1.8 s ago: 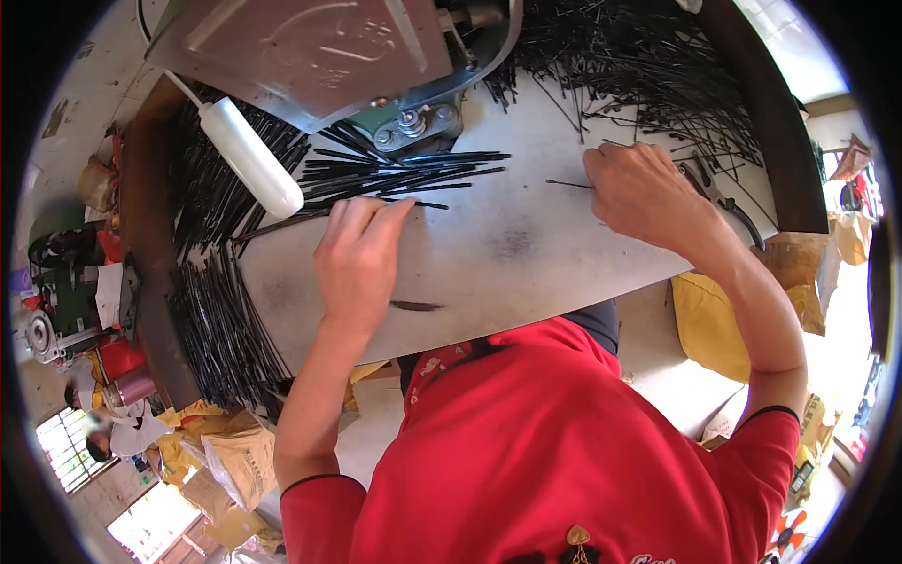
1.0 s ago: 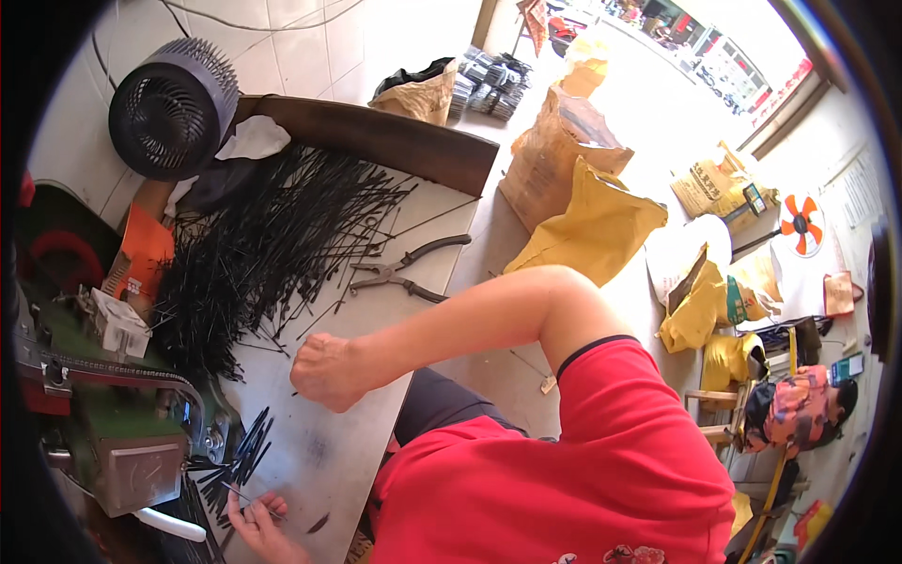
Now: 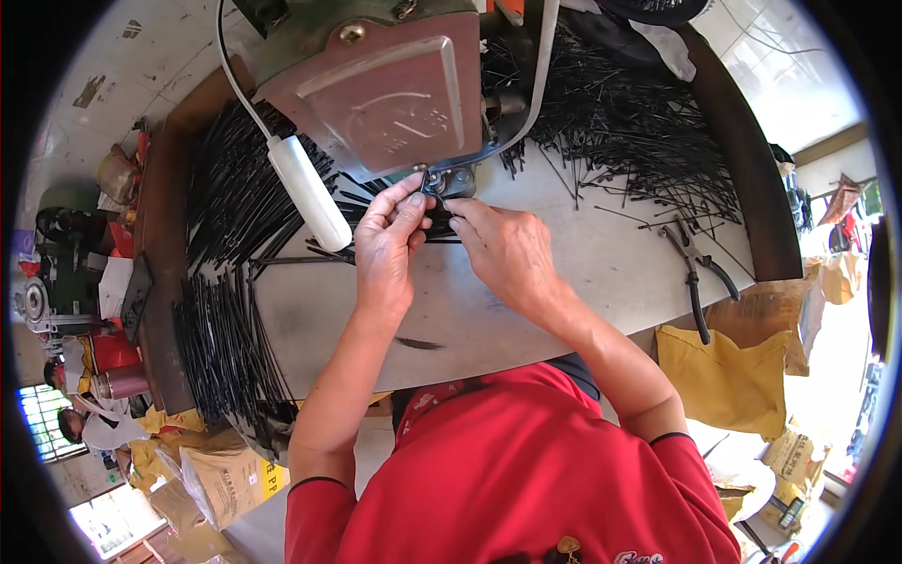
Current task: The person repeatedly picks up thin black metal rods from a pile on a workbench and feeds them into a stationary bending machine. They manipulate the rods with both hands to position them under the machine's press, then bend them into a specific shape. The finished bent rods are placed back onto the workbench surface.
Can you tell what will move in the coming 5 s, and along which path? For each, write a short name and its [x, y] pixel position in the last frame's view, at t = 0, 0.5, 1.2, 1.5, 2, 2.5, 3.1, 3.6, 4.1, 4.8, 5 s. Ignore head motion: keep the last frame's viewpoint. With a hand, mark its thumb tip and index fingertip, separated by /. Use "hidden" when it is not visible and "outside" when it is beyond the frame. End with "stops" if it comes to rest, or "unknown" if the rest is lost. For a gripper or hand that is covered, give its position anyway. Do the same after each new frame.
short black metal rod: [420, 209] [416, 209] [412, 242] [419, 210] stops
thin black wire rod: [465, 219] [462, 214] [452, 244] [462, 214] [460, 213] stops
left hand: [421, 198]/[420, 179] [417, 195]/[420, 179] [408, 218]/[420, 222] [419, 193]/[419, 178] stops
right hand: [465, 223]/[465, 210] [469, 219]/[463, 198] [455, 246]/[456, 238] [460, 214]/[461, 202] stops

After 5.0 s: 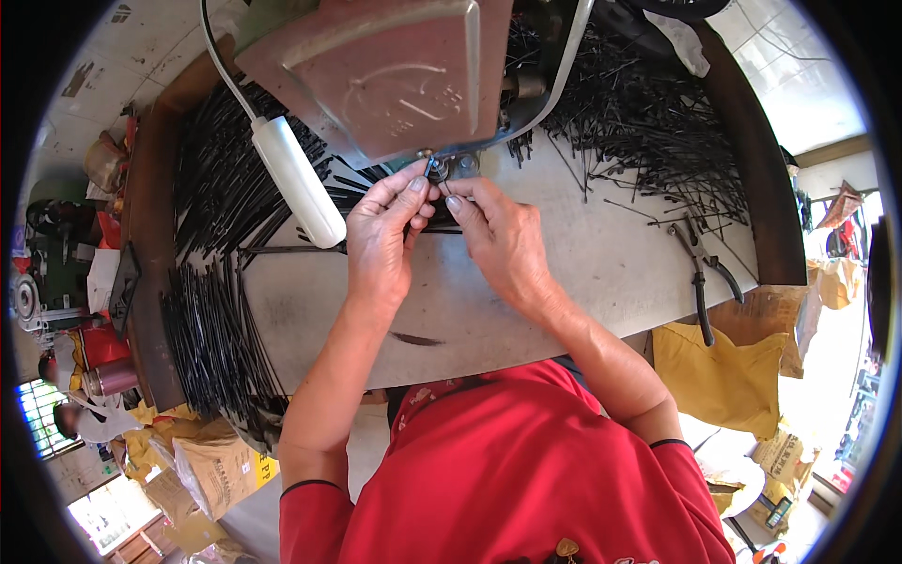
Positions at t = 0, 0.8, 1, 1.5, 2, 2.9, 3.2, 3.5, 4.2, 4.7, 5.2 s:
short black metal rod: [417, 200] [394, 179] [386, 181] [441, 233] [509, 245] [510, 268] [526, 271] [534, 272] [535, 267] [524, 238] [468, 211]
thin black wire rod: [458, 206] [470, 184] [459, 187] [459, 241] hidden hidden hidden hidden hidden hidden hidden
long black metal rod: hidden hidden hidden hidden hidden hidden hidden [302, 256] [311, 257] [338, 229] [415, 245]
left hand: [423, 185]/[426, 166] [417, 177]/[421, 161] [418, 176]/[422, 165] [431, 225]/[435, 221] [264, 336]/[228, 323] [315, 262]/[319, 251] [343, 232]/[342, 224] [357, 235]/[357, 221] [365, 236]/[365, 215] [361, 206]/[359, 190] [425, 179]/[420, 158]
right hand: [457, 205]/[460, 196] [467, 188]/[468, 188] [465, 196]/[456, 199] [480, 241]/[467, 218] [522, 237]/[512, 221] [513, 268]/[506, 262] [520, 265]/[514, 256] [526, 262]/[519, 250] [528, 259]/[516, 249] [520, 228]/[513, 224] [459, 193]/[449, 193]

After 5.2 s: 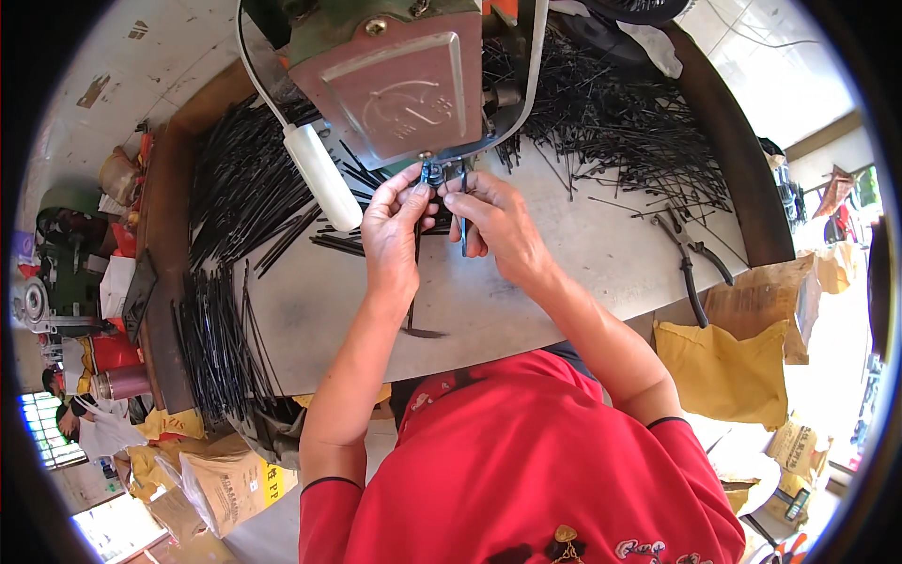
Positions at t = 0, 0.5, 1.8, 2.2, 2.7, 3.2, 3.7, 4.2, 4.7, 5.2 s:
short black metal rod: [464, 211] [462, 209] [459, 210] [459, 210] [459, 212] [461, 211] [460, 210] [460, 210] [471, 205] [445, 222]
long black metal rod: [417, 247] [417, 247] [427, 247] [427, 247] [429, 250] [429, 248] [430, 251] [431, 254] [401, 258] [443, 286]
right hand: [454, 195]/[446, 197] [453, 190]/[446, 193] [451, 192]/[442, 194] [453, 197]/[444, 199] [453, 196]/[443, 198] [453, 197]/[444, 201] [454, 196]/[445, 200] [451, 195]/[451, 205] [453, 182]/[446, 198] [433, 219]/[432, 205]

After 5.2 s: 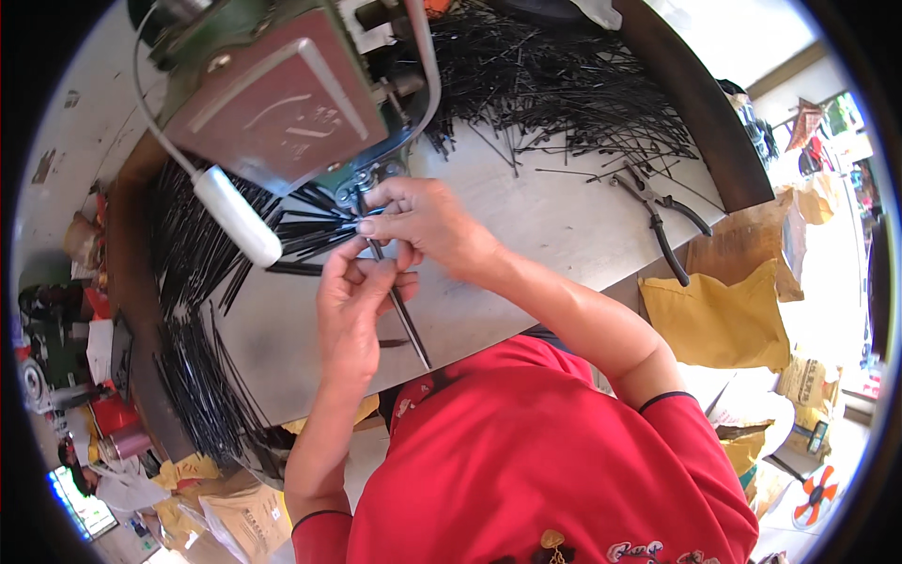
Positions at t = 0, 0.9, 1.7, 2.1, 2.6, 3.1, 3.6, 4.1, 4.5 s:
short black metal rod: [383, 226] [420, 159] [422, 155] [418, 151] [322, 256] [366, 302] [369, 301] [355, 305] [388, 303]
long black metal rod: [393, 292] [303, 227] [298, 212] [300, 200] [337, 280] [355, 262] [360, 261] [349, 260] [380, 271]
long thin black rod with tip: hidden hidden hidden hidden [554, 140] [426, 258] [431, 255] [443, 247] [445, 258]
left hand: [384, 259]/[376, 240] [319, 207]/[315, 206] [319, 196]/[311, 196] [304, 194]/[297, 192] [299, 208]/[304, 207] [355, 192]/[353, 184] [361, 188]/[359, 181] [357, 184]/[357, 181] [370, 206]/[364, 213]
right hand: [368, 226]/[369, 211] [436, 145]/[419, 154] [430, 126]/[421, 153] [429, 134]/[414, 142] [540, 151]/[536, 141] [378, 186]/[382, 198] [380, 179]/[378, 191] [376, 177]/[380, 190] [394, 198]/[391, 209]

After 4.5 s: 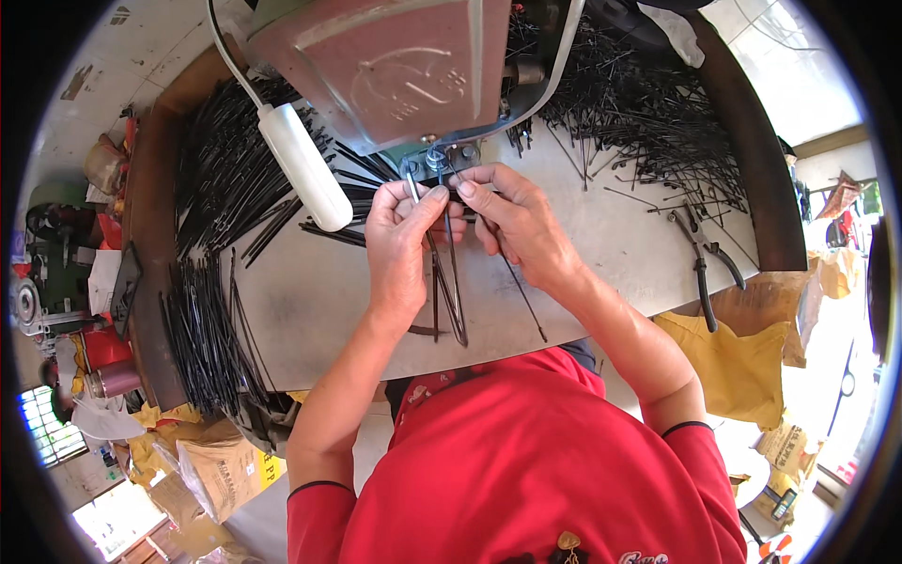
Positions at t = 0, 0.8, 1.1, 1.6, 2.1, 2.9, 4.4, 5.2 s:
short black metal rod: [435, 293] [448, 286] [447, 288] [439, 293] [334, 342] hidden hidden hidden
long black metal rod: [434, 258] [443, 243] [445, 239] [441, 242] [333, 304] hidden hidden hidden
long thin black rod with tip: [505, 259] [516, 243] [505, 248] [505, 253] [341, 339] hidden hidden hidden
short black metal rod: hidden hidden hidden hidden hidden [387, 260] [419, 193] [424, 199]
thin black wire rod: hidden hidden hidden hidden hidden [570, 190] [469, 195] [471, 199]
left hand: [438, 189]/[428, 195] [440, 170]/[426, 176] [442, 168]/[423, 177] [441, 165]/[416, 176] [337, 240]/[323, 239] [396, 266]/[391, 262] [426, 175]/[425, 154] [431, 184]/[433, 168]
right hand: [467, 187]/[457, 197] [465, 172]/[452, 179] [462, 174]/[448, 182] [461, 173]/[450, 187] [488, 196]/[481, 201] [579, 209]/[580, 206] [479, 192]/[473, 175] [479, 200]/[476, 189]

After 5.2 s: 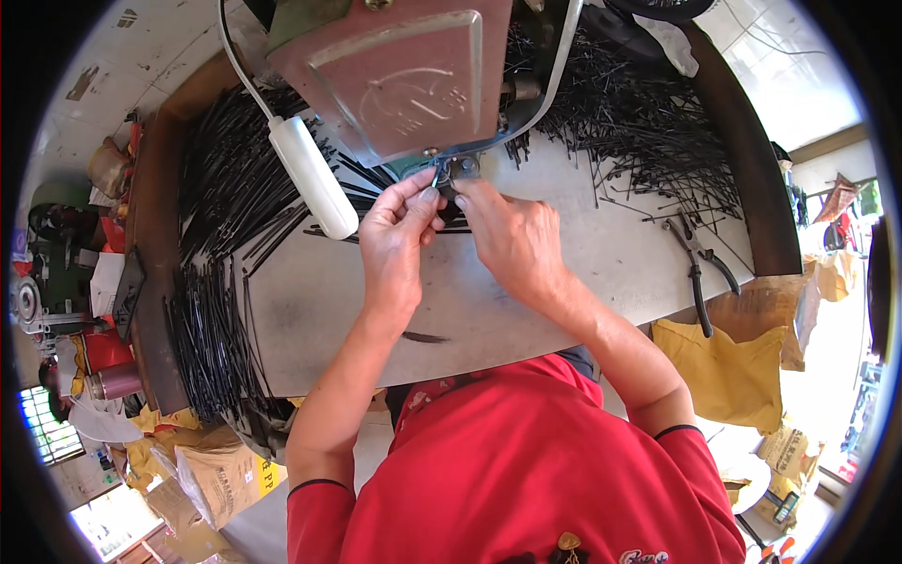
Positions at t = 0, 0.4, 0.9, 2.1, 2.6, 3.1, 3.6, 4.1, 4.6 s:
short black metal rod: [426, 209] [422, 201] [410, 197] [438, 206] [510, 241] [496, 270] [470, 208] stops
long black metal rod: hidden hidden hidden hidden hidden [291, 224] [414, 251] [421, 250] [427, 249]
left hand: [432, 194]/[434, 178] [428, 184]/[430, 169] [424, 186]/[427, 168] [437, 192]/[436, 186] [356, 201]/[361, 189] [310, 194]/[310, 179] [412, 184]/[415, 167] [429, 184]/[426, 169] [429, 188]/[427, 169]
right hand: [478, 209]/[476, 199] [469, 202]/[469, 189] [465, 204]/[469, 195] [471, 210]/[466, 198] [520, 239]/[510, 215] [479, 271]/[472, 257] [462, 185]/[457, 196] stops

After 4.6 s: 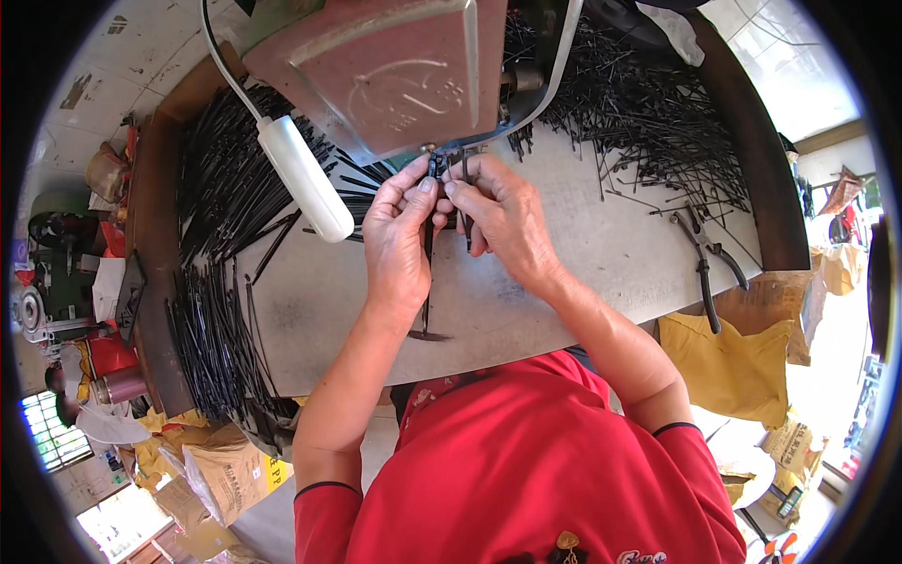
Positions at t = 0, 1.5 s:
short black metal rod: [467, 202] [462, 220]
long black metal rod: [428, 245] [448, 269]
left hand: [429, 182]/[428, 163] [459, 262]/[452, 230]
right hand: [459, 185]/[457, 192] [460, 219]/[463, 214]

